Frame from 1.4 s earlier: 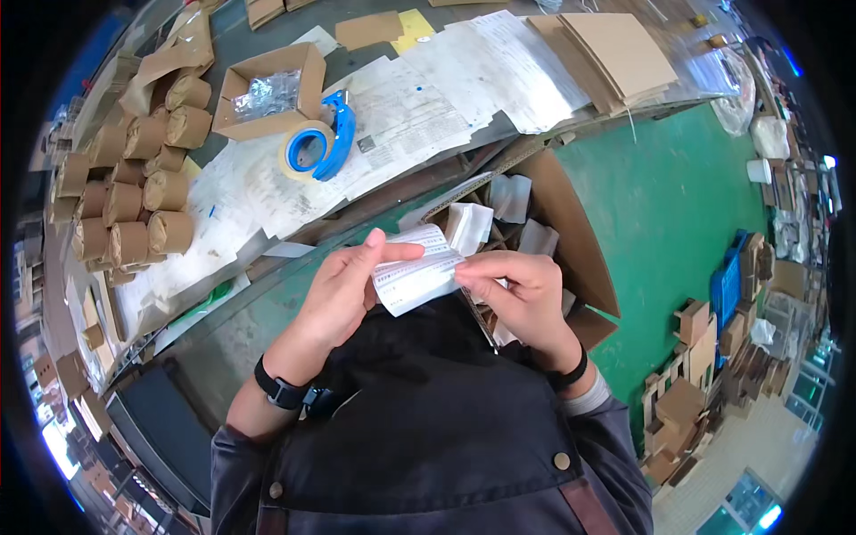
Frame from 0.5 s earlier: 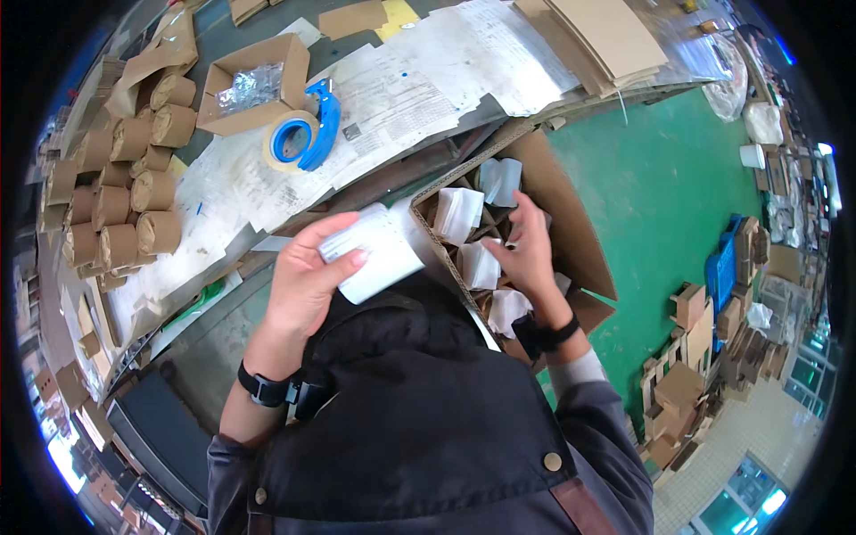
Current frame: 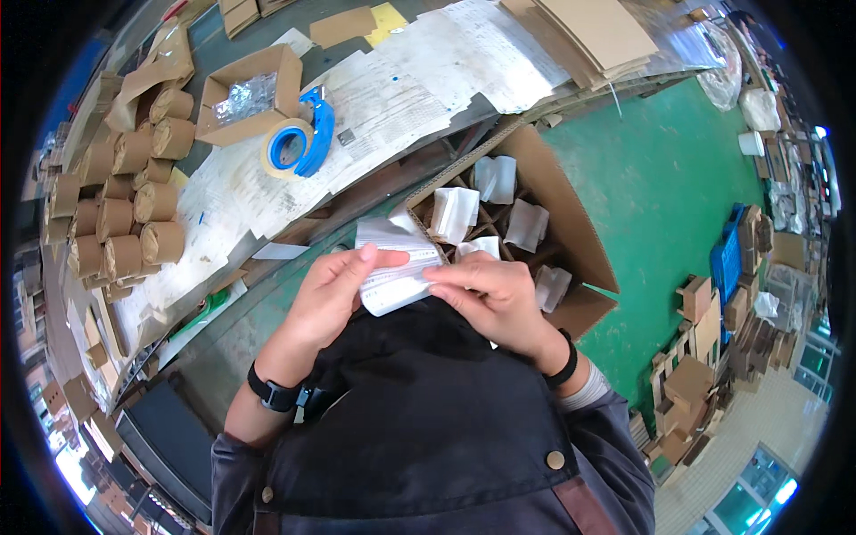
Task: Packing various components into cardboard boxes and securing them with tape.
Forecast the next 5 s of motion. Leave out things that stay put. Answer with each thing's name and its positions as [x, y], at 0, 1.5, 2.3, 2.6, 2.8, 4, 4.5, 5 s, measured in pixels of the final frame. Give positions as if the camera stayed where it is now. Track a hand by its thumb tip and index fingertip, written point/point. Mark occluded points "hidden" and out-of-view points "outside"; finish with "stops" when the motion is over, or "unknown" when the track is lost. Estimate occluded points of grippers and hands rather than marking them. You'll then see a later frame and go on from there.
white printed label strip: [397, 267] [433, 271] [400, 257] [389, 252] [397, 260] [355, 257] [328, 254] [255, 138]
left hand: [373, 253]/[404, 260] [382, 229]/[421, 244] unknown
right hand: [439, 294]/[428, 277] [490, 289]/[483, 276] [550, 299]/[557, 278] [549, 292]/[564, 269] [545, 299]/[556, 280] [507, 308]/[513, 295] [511, 304]/[524, 296] [563, 313]/[568, 305]

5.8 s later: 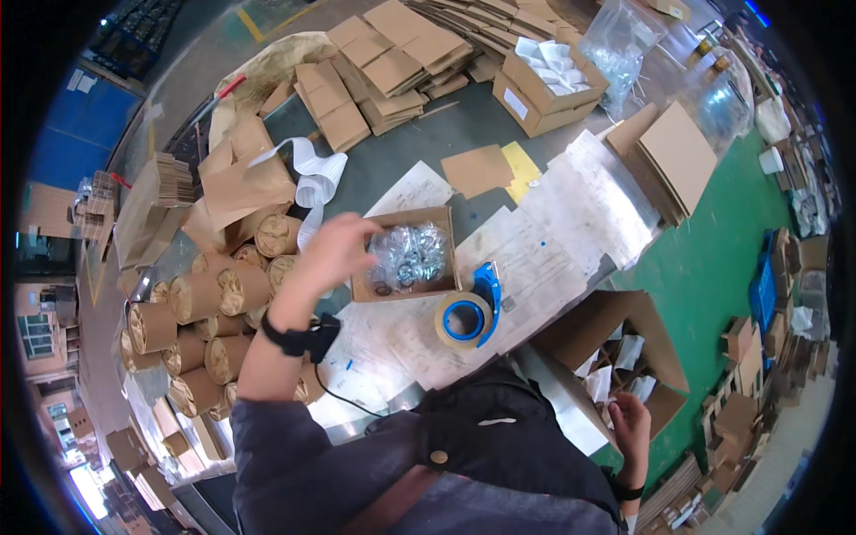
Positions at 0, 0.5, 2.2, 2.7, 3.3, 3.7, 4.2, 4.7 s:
bunch of clear bags with rings: hidden hidden [609, 348] [604, 380] [602, 395] [598, 385] [601, 372] [443, 268]
clear bag with black ring: hidden hidden hidden hidden [626, 387] [628, 388] [646, 412] hidden
left hand: [364, 253]/[365, 216] [372, 278]/[370, 257] [617, 354]/[614, 349] [621, 376]/[616, 375] [616, 377]/[616, 377] [613, 377]/[610, 376] [614, 361]/[617, 365] [446, 255]/[436, 238]
right hand: [611, 407]/[615, 397] [595, 415]/[601, 405] [627, 356]/[625, 356] [640, 384]/[641, 381] [608, 413]/[606, 408] [618, 395]/[619, 390] [602, 389]/[603, 379] [576, 351]/[583, 348]

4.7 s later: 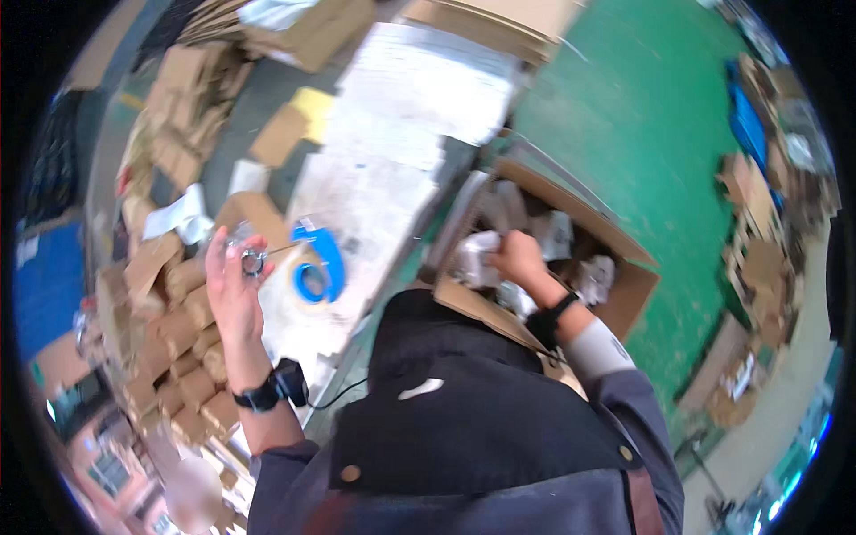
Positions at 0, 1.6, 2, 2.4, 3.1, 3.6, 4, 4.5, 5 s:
cardboard box with dividers: [538, 261] [538, 261] [538, 261] [554, 272] [538, 277] [532, 272] [532, 260] [533, 256] [531, 278]
flat cardboard pad: hidden [630, 311] [576, 280] [542, 276] hidden hidden hidden hidden hidden
left hand: [234, 245]/[237, 230] [561, 209]/[617, 191] [546, 282]/[576, 243] [478, 281]/[496, 261] [522, 318]/[549, 321] [540, 326]/[555, 317] [534, 256]/[544, 225] [484, 232]/[468, 210] [485, 268]/[463, 250]
right hand: [494, 258]/[504, 251] [719, 351]/[759, 335] [575, 310]/[576, 278] [619, 317]/[620, 296] [575, 290]/[585, 268] [562, 253]/[576, 224] [559, 263]/[575, 226] [555, 264]/[580, 230] [560, 269]/[576, 234]

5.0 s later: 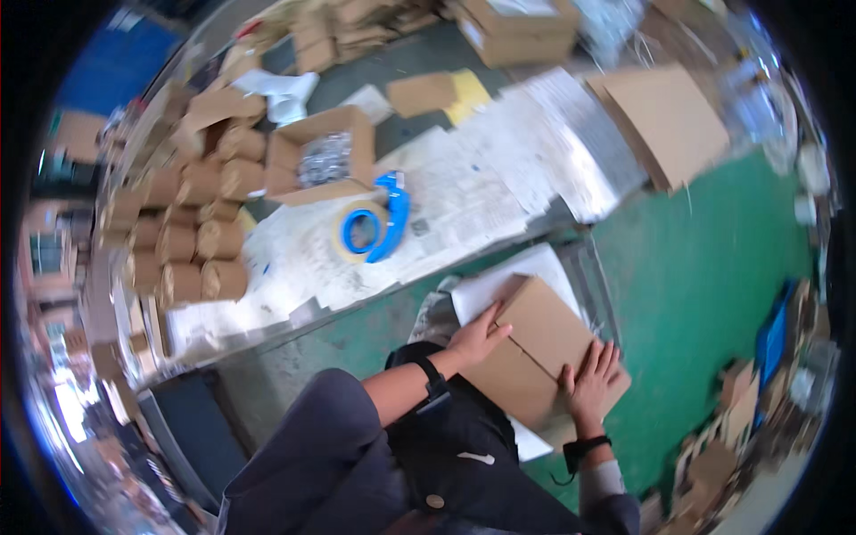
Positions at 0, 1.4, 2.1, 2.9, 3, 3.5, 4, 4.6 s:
cardboard box with dividers: [538, 358] [542, 363] [534, 360] [524, 343] [530, 344] [523, 340] [545, 369] [555, 375]
blue tape dispenser: [374, 223] [574, 414] [550, 401] [500, 344] [507, 345] [512, 354] [569, 410] [620, 452]
left hand: [506, 327]/[494, 300] [534, 340]/[533, 322] [541, 366]/[539, 368] [494, 313]/[492, 311] [497, 315]/[490, 306] [521, 316]/[534, 298] [530, 339]/[541, 321] [604, 392]/[615, 373]
right hand: [566, 365]/[596, 343] [575, 423]/[595, 401] [557, 413]/[575, 387] [501, 367]/[537, 336] [503, 369]/[540, 341] [505, 366]/[543, 338] [576, 411]/[573, 418] [613, 451]/[610, 452]

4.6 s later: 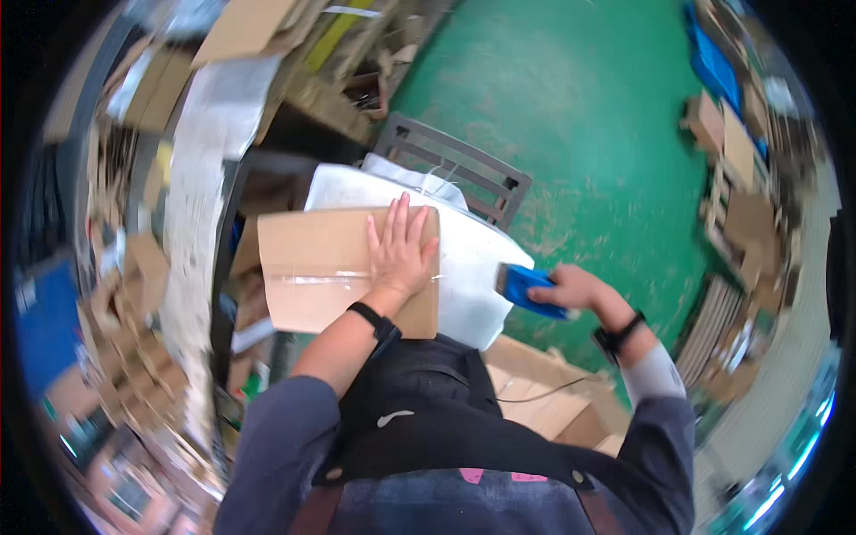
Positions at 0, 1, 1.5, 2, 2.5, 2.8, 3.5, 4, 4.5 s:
cardboard box with dividers: [348, 272] [356, 268] [356, 268] [365, 262] [381, 339] [458, 421] [519, 500] [524, 488] [518, 490]
blue tape dispenser: [531, 290] [289, 216] [182, 228] stops
left hand: [433, 243]/[426, 216] [284, 259]/[273, 241] [241, 254]/[238, 239] [302, 225]/[317, 225] [352, 228]/[357, 241] [496, 333]/[481, 342] [555, 469]/[540, 467] [543, 464]/[548, 446] [458, 347]/[454, 331]
right hand: [522, 294]/[538, 293] [491, 238]/[476, 237] [476, 282]/[464, 286] [435, 259]/[422, 257] [440, 354]/[425, 341] [472, 431]/[467, 415] [475, 505]/[482, 493] [497, 485]/[491, 477] [457, 421]/[458, 415]

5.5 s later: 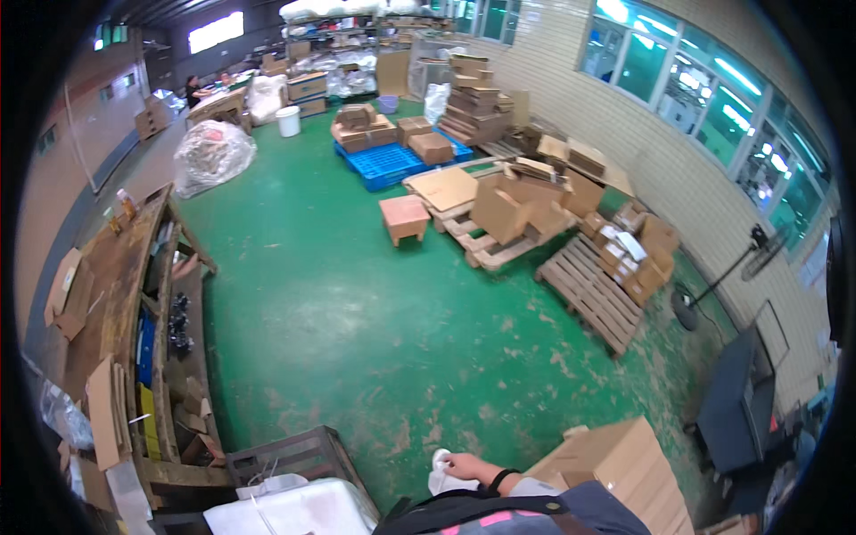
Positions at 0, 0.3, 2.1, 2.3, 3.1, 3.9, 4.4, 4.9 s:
tied bundle of cardboard dividers: [354, 116] [354, 116] [354, 116] [354, 116] [350, 117] [359, 105] [383, 145] [382, 141]
left hand: [329, 529]/[320, 528] [341, 478]/[337, 473] [278, 133]/[277, 137] [256, 160]/[254, 164] [270, 120]/[268, 125] [298, 120]/[296, 124] [300, 118]/[297, 121] [342, 125]/[340, 126]
right hand: [443, 467]/[444, 458] [476, 366]/[481, 360] [387, 165]/[388, 168] [353, 134]/[355, 138] [347, 117]/[347, 119] [357, 106]/[359, 107] [380, 147]/[380, 148] [367, 135]/[366, 143]

